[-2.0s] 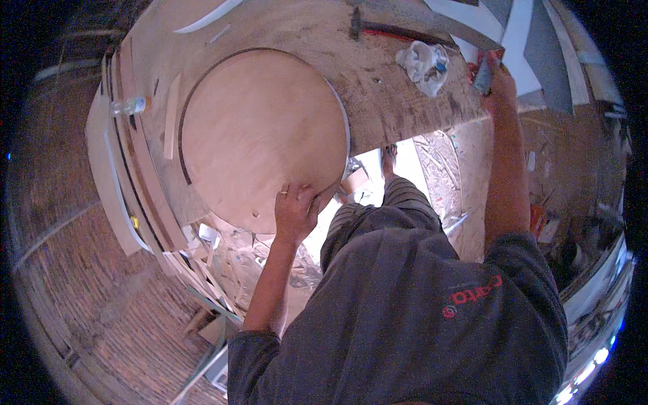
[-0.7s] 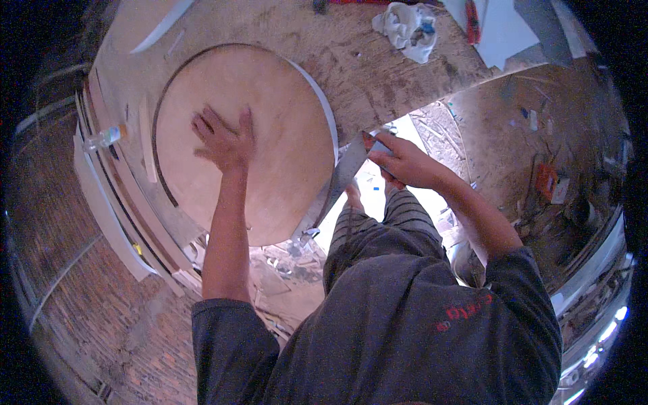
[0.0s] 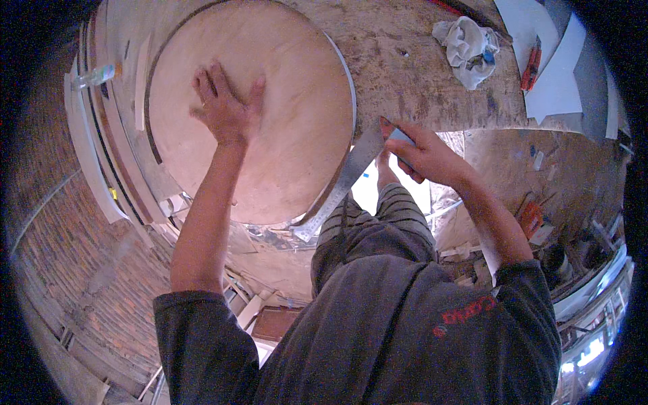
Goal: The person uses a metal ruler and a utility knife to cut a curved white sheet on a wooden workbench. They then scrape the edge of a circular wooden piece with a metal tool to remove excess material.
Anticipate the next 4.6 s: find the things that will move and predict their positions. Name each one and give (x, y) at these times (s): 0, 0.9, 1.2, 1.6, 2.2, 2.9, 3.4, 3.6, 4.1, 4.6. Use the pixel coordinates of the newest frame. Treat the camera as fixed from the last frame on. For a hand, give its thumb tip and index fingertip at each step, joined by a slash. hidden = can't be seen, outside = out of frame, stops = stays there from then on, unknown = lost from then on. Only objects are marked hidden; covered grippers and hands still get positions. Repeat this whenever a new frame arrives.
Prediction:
metal ruler tool with blue grip: (353, 167) (333, 143) (329, 142) (330, 136) (318, 147) (362, 110) (318, 111) (326, 109) (333, 101) (327, 95)
right hand: (381, 140)/(373, 123) (376, 114)/(369, 108) (374, 110)/(366, 103) (375, 106)/(371, 101) (362, 125)/(360, 122) (393, 71)/(385, 70) (359, 78)/(358, 78) (362, 77)/(357, 73) (371, 46)/(368, 45) (362, 41)/(356, 37)

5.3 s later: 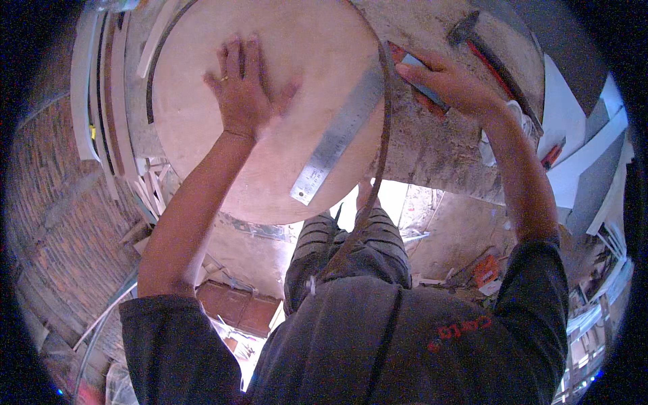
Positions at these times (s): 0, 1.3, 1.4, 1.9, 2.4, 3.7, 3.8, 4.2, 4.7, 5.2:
round wooden board with dark edge trim: (268, 103) (268, 103) (268, 103) (268, 103) (253, 99) (214, 128) (210, 129) (194, 140) (287, 160) (293, 120)
metal ruler tool with blue grip: (351, 116) (515, 229) (540, 165) (521, 86) (514, 84) stops
left hand: (296, 80)/(253, 38) (272, 228)/(265, 226) (271, 218)/(271, 213) (250, 191)/(270, 177) (240, 195)/(255, 174) (182, 182)/(205, 157) (180, 184)/(203, 158) (180, 179)/(197, 159) (216, 132)/(228, 118) (234, 61)/(250, 58)
right hand: (395, 71)/(393, 67) (512, 258)/(506, 251) (524, 205)/(519, 197) (483, 125)/(474, 133) (398, 87)/(385, 84) (302, 29)/(320, 21) (302, 33)/(321, 24) (329, 74)/(356, 44) (431, 191)/(439, 168) (395, 186)/(404, 171)

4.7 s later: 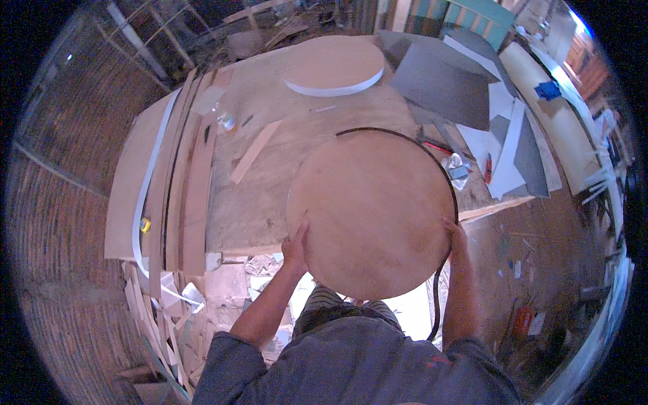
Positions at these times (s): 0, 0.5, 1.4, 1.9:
round wooden board with dark edge trim: (370, 215) (364, 200) (359, 193) (359, 193)
left hand: (305, 223)/(304, 224) (310, 182)/(310, 188) (284, 227)/(282, 229) (307, 278)/(301, 270)
right hand: (443, 218)/(440, 212) (424, 235)/(423, 231) (381, 290)/(379, 285) (361, 310)/(364, 298)

